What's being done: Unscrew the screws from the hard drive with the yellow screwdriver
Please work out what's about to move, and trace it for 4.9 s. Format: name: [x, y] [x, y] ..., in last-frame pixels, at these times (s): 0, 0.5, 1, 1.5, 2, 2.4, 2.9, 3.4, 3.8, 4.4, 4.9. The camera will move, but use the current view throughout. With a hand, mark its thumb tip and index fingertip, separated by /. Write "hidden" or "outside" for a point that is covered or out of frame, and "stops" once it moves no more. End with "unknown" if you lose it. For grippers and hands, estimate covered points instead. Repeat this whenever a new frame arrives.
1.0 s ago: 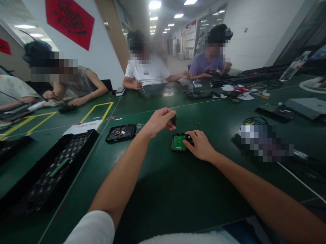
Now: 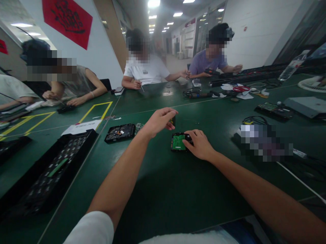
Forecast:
left hand: [176, 112]/[179, 113] [175, 112]/[179, 113] [177, 113]/[181, 115] [177, 113]/[179, 114] [174, 111]/[179, 113] [179, 113]/[175, 116] [180, 113]/[175, 119] [180, 113]/[176, 118] [178, 113]/[178, 118] stops

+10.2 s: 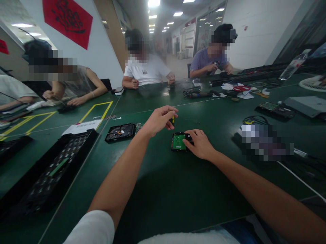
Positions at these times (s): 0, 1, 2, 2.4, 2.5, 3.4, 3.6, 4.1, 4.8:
left hand: [176, 112]/[178, 112] [175, 111]/[178, 115] [174, 111]/[175, 115] [177, 112]/[176, 114] [176, 111]/[175, 114] [179, 113]/[174, 116] [181, 114]/[175, 116] [181, 114]/[176, 116] [184, 116]/[182, 119]

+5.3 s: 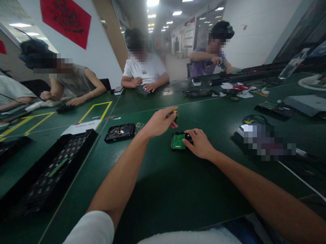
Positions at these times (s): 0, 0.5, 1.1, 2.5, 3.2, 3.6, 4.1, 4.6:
left hand: [177, 114]/[181, 109] [177, 119]/[182, 104] [178, 123]/[183, 112] [180, 120]/[182, 111] [179, 115]/[180, 111] [183, 118]/[176, 118] [186, 121]/[171, 119] [181, 117]/[175, 121]

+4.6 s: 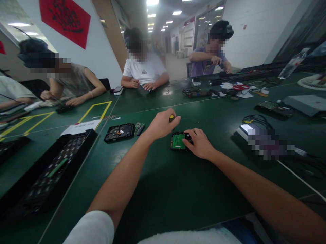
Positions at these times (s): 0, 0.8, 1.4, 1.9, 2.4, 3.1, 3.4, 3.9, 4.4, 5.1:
left hand: [181, 117]/[175, 121] [186, 117]/[178, 122] [176, 112]/[176, 122] [179, 109]/[171, 119] [180, 108]/[178, 119] [180, 109]/[178, 121] [176, 109]/[177, 119] [179, 110]/[177, 119] [181, 111]/[174, 120] [176, 108]/[178, 118]

